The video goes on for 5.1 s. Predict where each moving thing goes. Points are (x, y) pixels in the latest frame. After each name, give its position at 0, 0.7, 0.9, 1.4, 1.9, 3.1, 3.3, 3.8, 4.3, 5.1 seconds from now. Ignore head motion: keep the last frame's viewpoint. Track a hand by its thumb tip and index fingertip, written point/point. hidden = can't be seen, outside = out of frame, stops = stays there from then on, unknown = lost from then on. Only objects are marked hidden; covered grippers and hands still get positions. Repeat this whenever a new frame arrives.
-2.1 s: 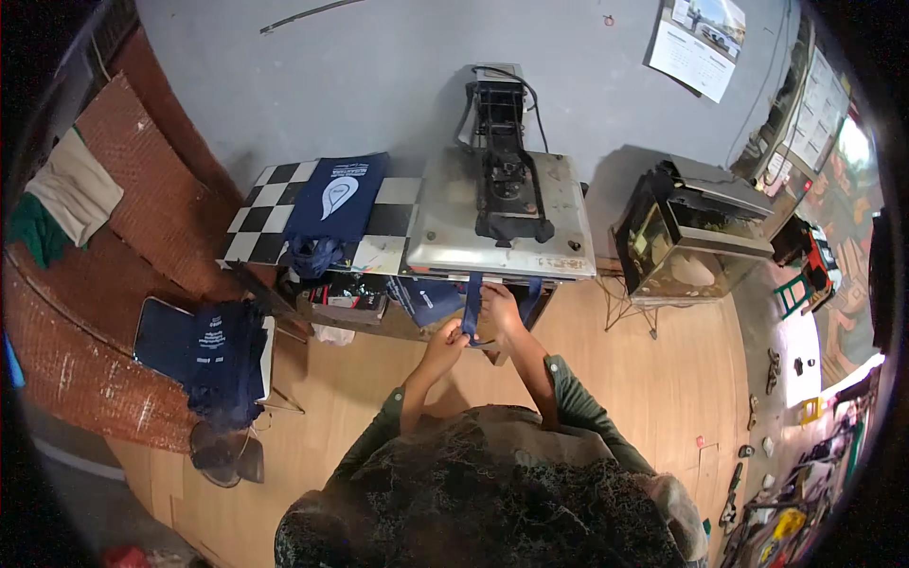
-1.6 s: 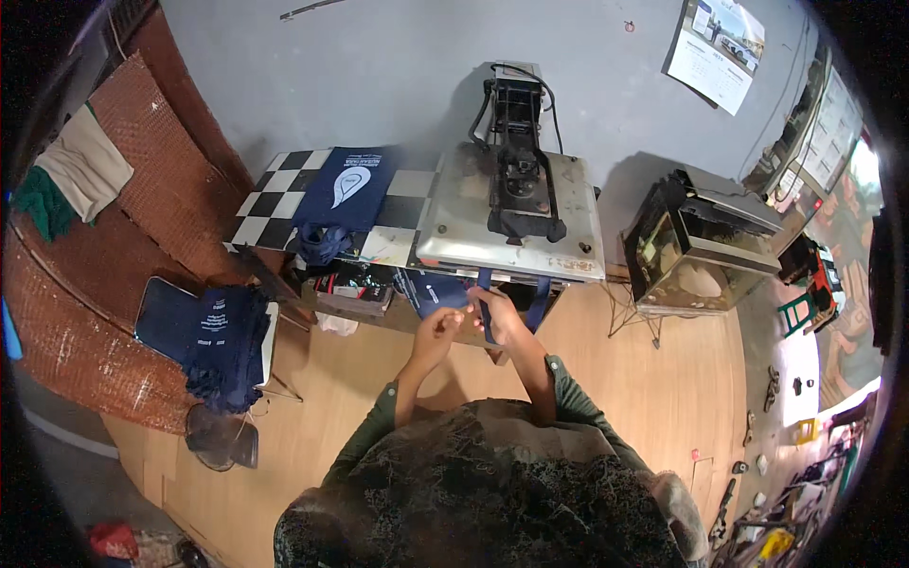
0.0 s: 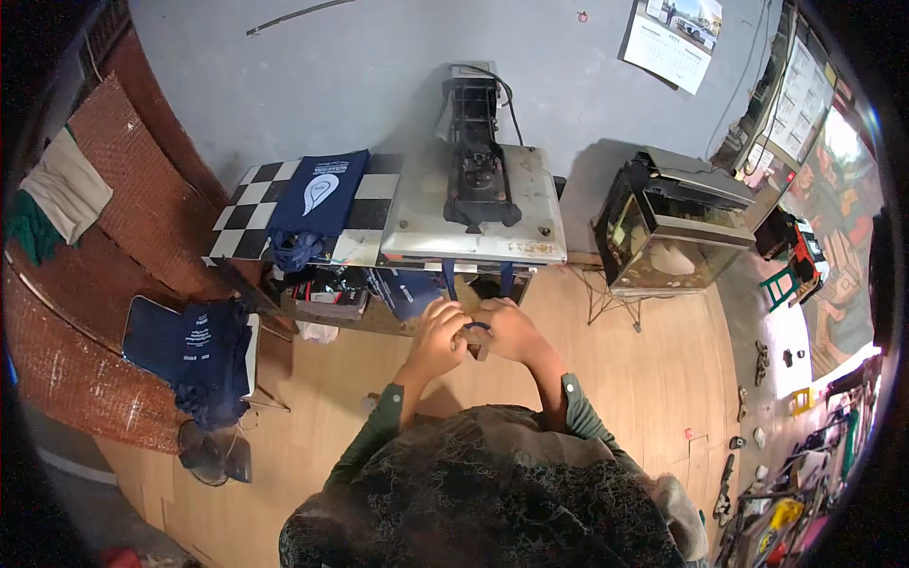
heat press with black lever: (480, 185) (480, 185) (480, 185) (480, 185) (480, 185) (477, 172) (478, 170) (477, 165) (475, 126) (474, 83)
navy tote bag with white pin logo: (476, 291) (475, 299) (477, 298) (482, 297) (481, 297) (478, 191) stops
left hand: (459, 336)/(469, 322) (462, 339)/(459, 327) (464, 338)/(460, 327) (464, 345)/(467, 333) (435, 310)/(447, 301) (474, 222)/(471, 213) (471, 224)/(469, 217) (468, 130)/(470, 130) (462, 31)/(473, 23) outside
right hand: (479, 333)/(468, 316) (510, 292)/(502, 284) (510, 296)/(503, 285) (485, 346)/(478, 333) (492, 345)/(484, 332) (474, 222)/(483, 215) (474, 227)/(483, 218) (480, 135)/(492, 130) (487, 33)/(489, 25) outside

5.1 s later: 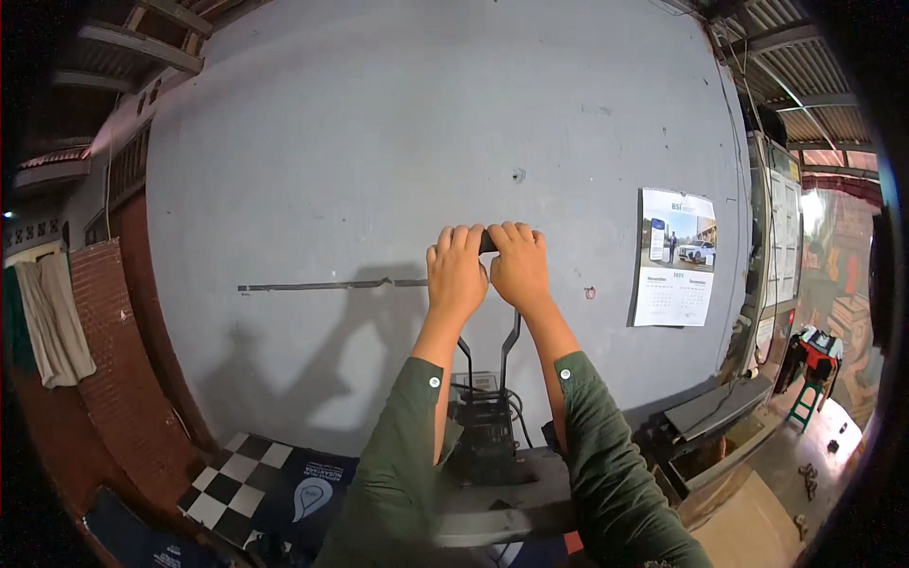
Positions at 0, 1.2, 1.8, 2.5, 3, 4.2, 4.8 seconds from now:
navy tote bag with white pin logo: (518, 555) (518, 555) (518, 555) (491, 549) (491, 548) outside outside
left hand: (472, 261)/(478, 230) (447, 352)/(455, 312) outside/(494, 564) outside/(437, 556) outside/(419, 554) outside outside
right hand: (508, 257)/(492, 236) (531, 342)/(511, 310) (542, 566)/(524, 552) (546, 565)/(549, 544) (557, 563)/(568, 543) outside outside

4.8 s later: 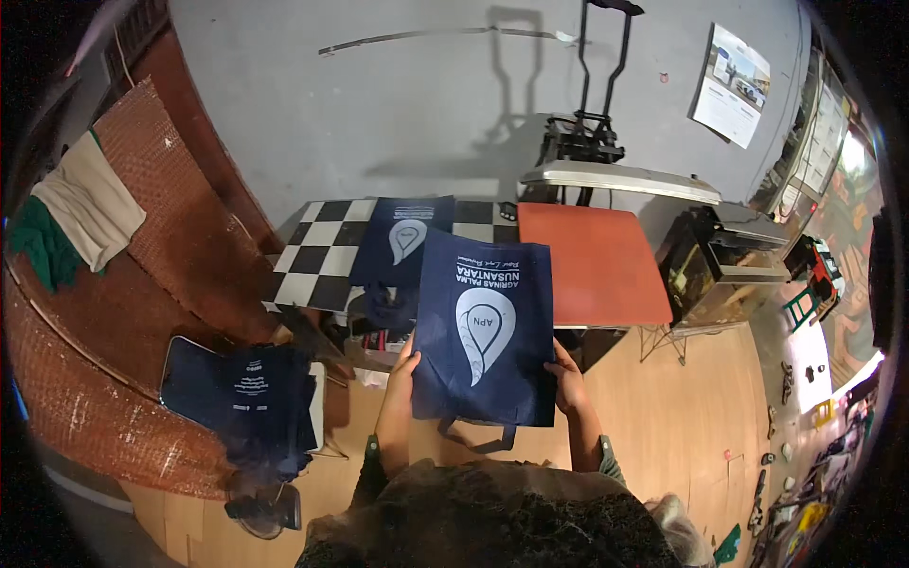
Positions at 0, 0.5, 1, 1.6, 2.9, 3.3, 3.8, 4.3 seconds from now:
navy tote bag with white pin logo: (484, 328) (429, 315) (413, 265) (404, 243) (413, 248) (411, 242) stops
left hand: (419, 353)/(418, 330) (369, 332)/(369, 311) (359, 278)/(360, 266) (359, 244)/(362, 237) (372, 271)/(367, 262) (370, 260)/(364, 250) (397, 264)/(397, 247) (398, 252)/(397, 235)
right hand: (546, 369)/(545, 336) (489, 350)/(489, 320) (472, 285)/(469, 261) (453, 257)/(454, 240) (455, 276)/(468, 271) (457, 268)/(470, 264) (420, 272)/(427, 253) (442, 252)/(450, 231)

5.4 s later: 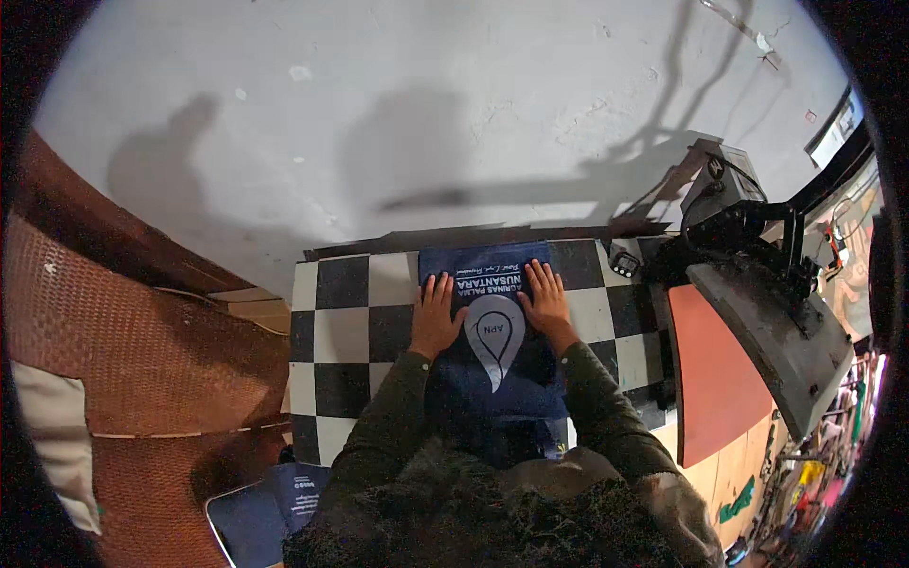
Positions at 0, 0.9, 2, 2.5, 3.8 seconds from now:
navy tote bag with white pin logo: (494, 334) (494, 334) (495, 328) (496, 326) (487, 300)
navy tote bag with white text: (305, 497) (305, 497) (305, 497) (305, 497) (315, 523)
left hand: (468, 309)/(450, 279) (475, 388)/(460, 356) (442, 404)/(426, 380) (438, 393)/(425, 376) (317, 532)/(288, 527)
right hand: (519, 294)/(529, 264) (522, 367)/(533, 340) (563, 386)/(572, 374) (563, 374)/(572, 363) (328, 474)/(312, 460)

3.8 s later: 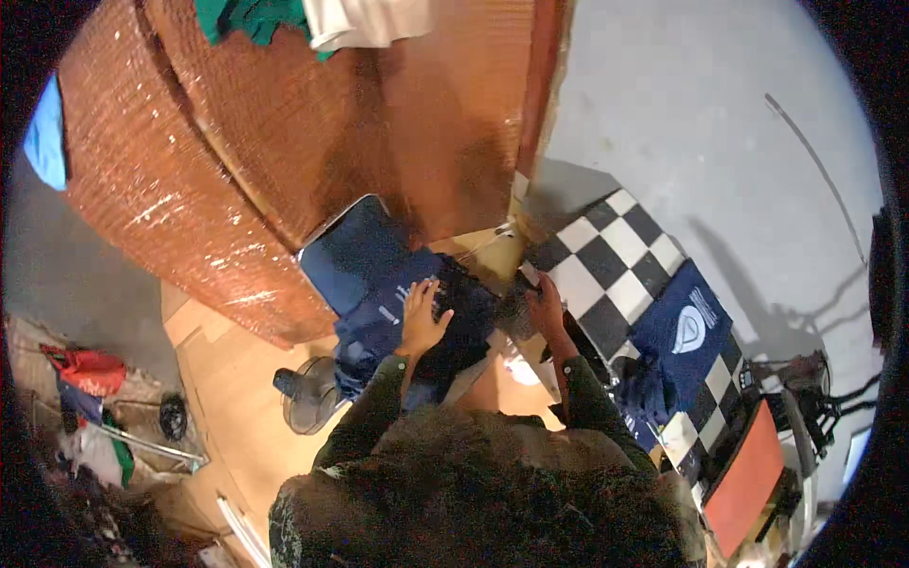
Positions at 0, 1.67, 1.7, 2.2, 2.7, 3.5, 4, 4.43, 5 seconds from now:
navy tote bag with white text: (402, 315) (416, 344) (415, 344) (409, 322) (413, 305) (460, 277) (468, 244) (475, 230) (457, 240)
left hand: (450, 312)/(435, 282) (363, 346)/(350, 342) (363, 345)/(350, 341) (347, 323)/(342, 325) (324, 316)/(319, 313) (449, 230)/(442, 221) (429, 231)/(422, 224) (390, 235)/(383, 232) (350, 220)/(346, 220)
right hand: (527, 290)/(535, 270) (441, 269)/(442, 267) (442, 270)/(443, 268) (454, 257)/(454, 257) (471, 247)/(473, 241) (459, 223)/(460, 218) (510, 180)/(511, 176) (559, 170)/(556, 170) (562, 189)/(563, 188)

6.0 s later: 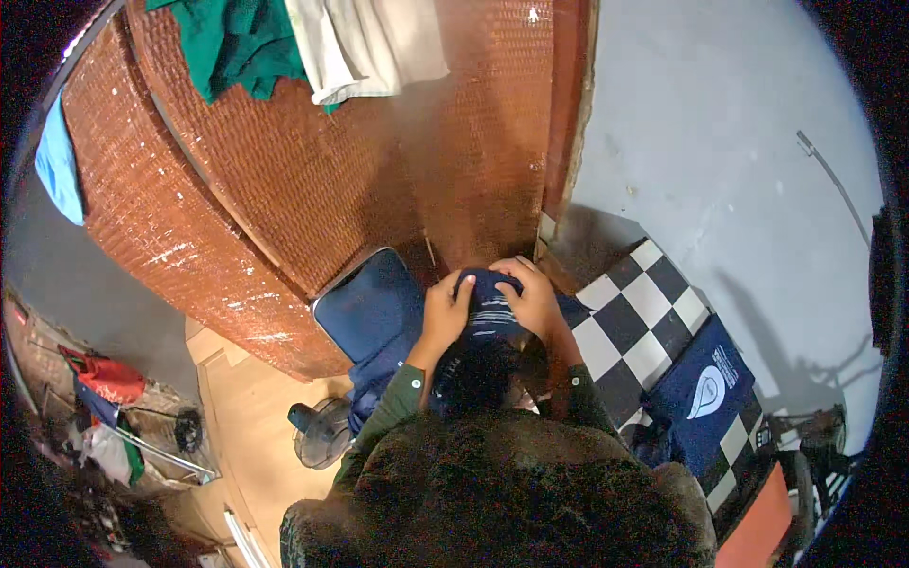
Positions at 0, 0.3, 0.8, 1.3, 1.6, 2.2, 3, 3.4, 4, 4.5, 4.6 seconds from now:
navy tote bag with white text: (490, 312) (501, 294) (540, 273) (562, 298) (559, 301) (526, 303) (494, 286) (487, 302) (475, 297) (467, 303) (463, 308)
left hand: (474, 278)/(473, 278) (464, 245)/(462, 251) (475, 212)/(474, 208) (498, 219)/(503, 232) (499, 225)/(496, 219) (518, 245)/(512, 243) (412, 227)/(418, 228) (396, 244)/(396, 243) (370, 263)/(372, 260) (397, 248)/(392, 241) (414, 253)/(410, 246)
right hand: (498, 283)/(495, 269) (563, 286)/(565, 272) (635, 271)/(637, 279) (655, 276)/(653, 277) (637, 273)/(639, 275) (563, 294)/(569, 282) (599, 297)/(602, 294) (602, 279)/(603, 274) (594, 269)/(594, 265) (556, 277)/(561, 264) (530, 279)/(533, 263)

